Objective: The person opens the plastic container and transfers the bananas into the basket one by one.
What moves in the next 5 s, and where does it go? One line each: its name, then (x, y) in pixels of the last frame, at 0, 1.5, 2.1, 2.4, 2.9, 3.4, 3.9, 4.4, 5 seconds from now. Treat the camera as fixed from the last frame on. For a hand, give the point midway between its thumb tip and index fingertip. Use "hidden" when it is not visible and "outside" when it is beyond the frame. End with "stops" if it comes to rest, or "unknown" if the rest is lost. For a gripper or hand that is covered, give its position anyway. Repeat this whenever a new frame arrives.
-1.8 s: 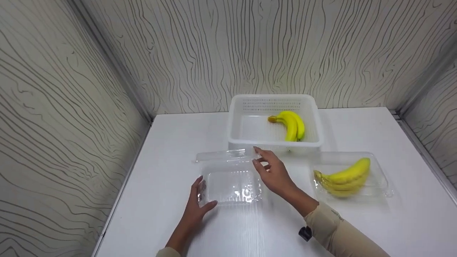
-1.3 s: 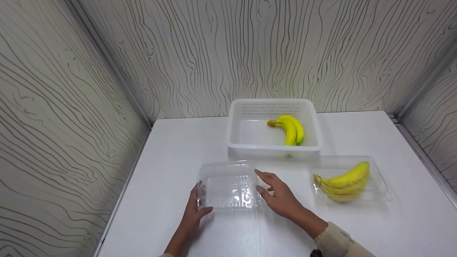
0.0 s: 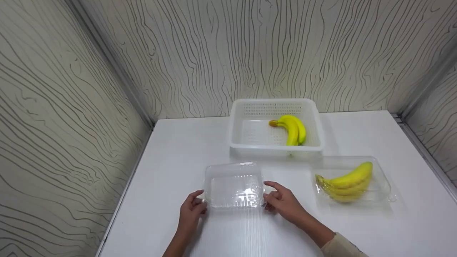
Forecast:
small clear plastic clamshell container: (233, 186) (235, 186) (235, 187) (235, 186) (234, 186) (231, 185) (227, 184) (217, 181) (212, 176)
left hand: (211, 202) (214, 208) (213, 209) (212, 207) (213, 188) (215, 188) (211, 187) (200, 186) (206, 184)
right hand: (268, 194) (269, 203) (269, 205) (271, 203) (263, 180) (258, 182) (253, 182) (243, 181) (236, 178)

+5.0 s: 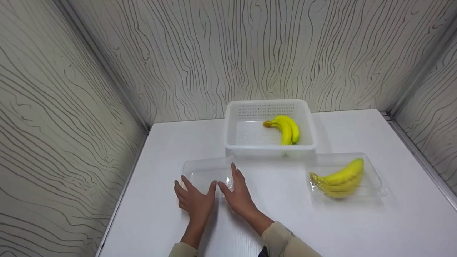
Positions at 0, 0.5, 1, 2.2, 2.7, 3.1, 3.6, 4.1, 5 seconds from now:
small clear plastic clamshell container: (208, 177) (204, 174) (190, 167) (174, 147) stops
large clear plastic clamshell container: (346, 176) (346, 176) (346, 176) (345, 175) (346, 174) (345, 174) (346, 174) (346, 177) (337, 190)
bunch of three yellow bananas: (340, 180) (340, 180) (340, 180) (342, 180) (344, 180) (344, 180) (344, 179) (343, 182) (337, 194)
left hand: (203, 185) (200, 181) (184, 175) (166, 156) (172, 156) (175, 153) (211, 161) (277, 182) (339, 202)
right hand: (232, 178) (229, 177) (254, 181) (358, 170) (375, 169) (375, 168) (374, 168) (374, 172) (368, 189)

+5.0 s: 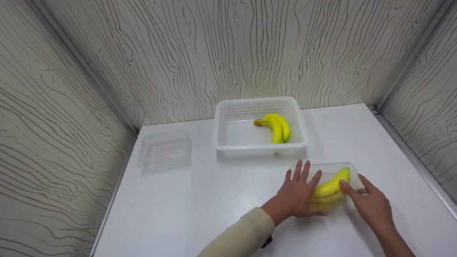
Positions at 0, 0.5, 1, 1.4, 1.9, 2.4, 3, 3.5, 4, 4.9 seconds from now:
large clear plastic clamshell container: (328, 186) (330, 189) (331, 190) (332, 190) (332, 191) (326, 190) (316, 191) stops
bunch of three yellow bananas: (328, 191) (331, 193) (332, 193) (333, 194) (332, 193) (328, 193) (317, 194) stops
left hand: (331, 198) (331, 198) (331, 197) (332, 197) (334, 198) (329, 197) (317, 196) stops
right hand: (358, 183) (362, 187) (364, 198) (363, 201) (363, 202) (357, 201) (345, 199) stops

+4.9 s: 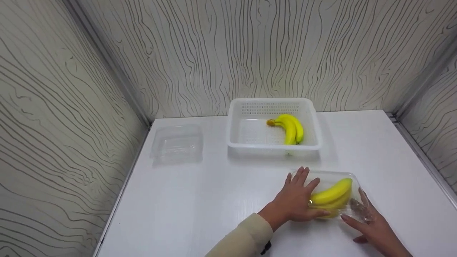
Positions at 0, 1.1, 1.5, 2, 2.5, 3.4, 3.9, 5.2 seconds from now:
left hand: (330, 201) (323, 199) (324, 196) (323, 194) (324, 194) (323, 192) (323, 190) (321, 178)

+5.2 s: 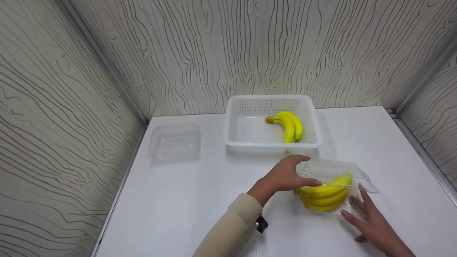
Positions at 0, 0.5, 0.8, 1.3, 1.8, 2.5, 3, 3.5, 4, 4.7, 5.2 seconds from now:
left hand: (321, 177) (314, 162) (310, 156) (305, 150) (303, 152) (301, 159) (310, 175) (328, 200) (332, 207) stops

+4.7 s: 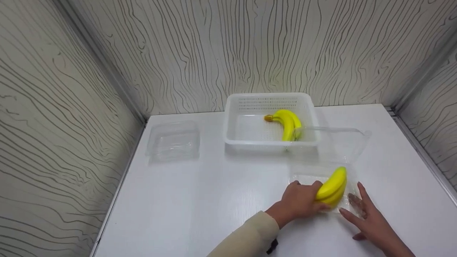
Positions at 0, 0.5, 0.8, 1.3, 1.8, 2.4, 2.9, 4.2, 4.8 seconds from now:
bunch of three yellow bananas: (328, 190) (328, 189) (328, 189) (329, 189) (334, 185) (328, 176) (313, 173) (274, 145) (258, 132)
left hand: (331, 208) (332, 208) (332, 207) (332, 206) (335, 201) (328, 193) (312, 189) (277, 165) (264, 151)

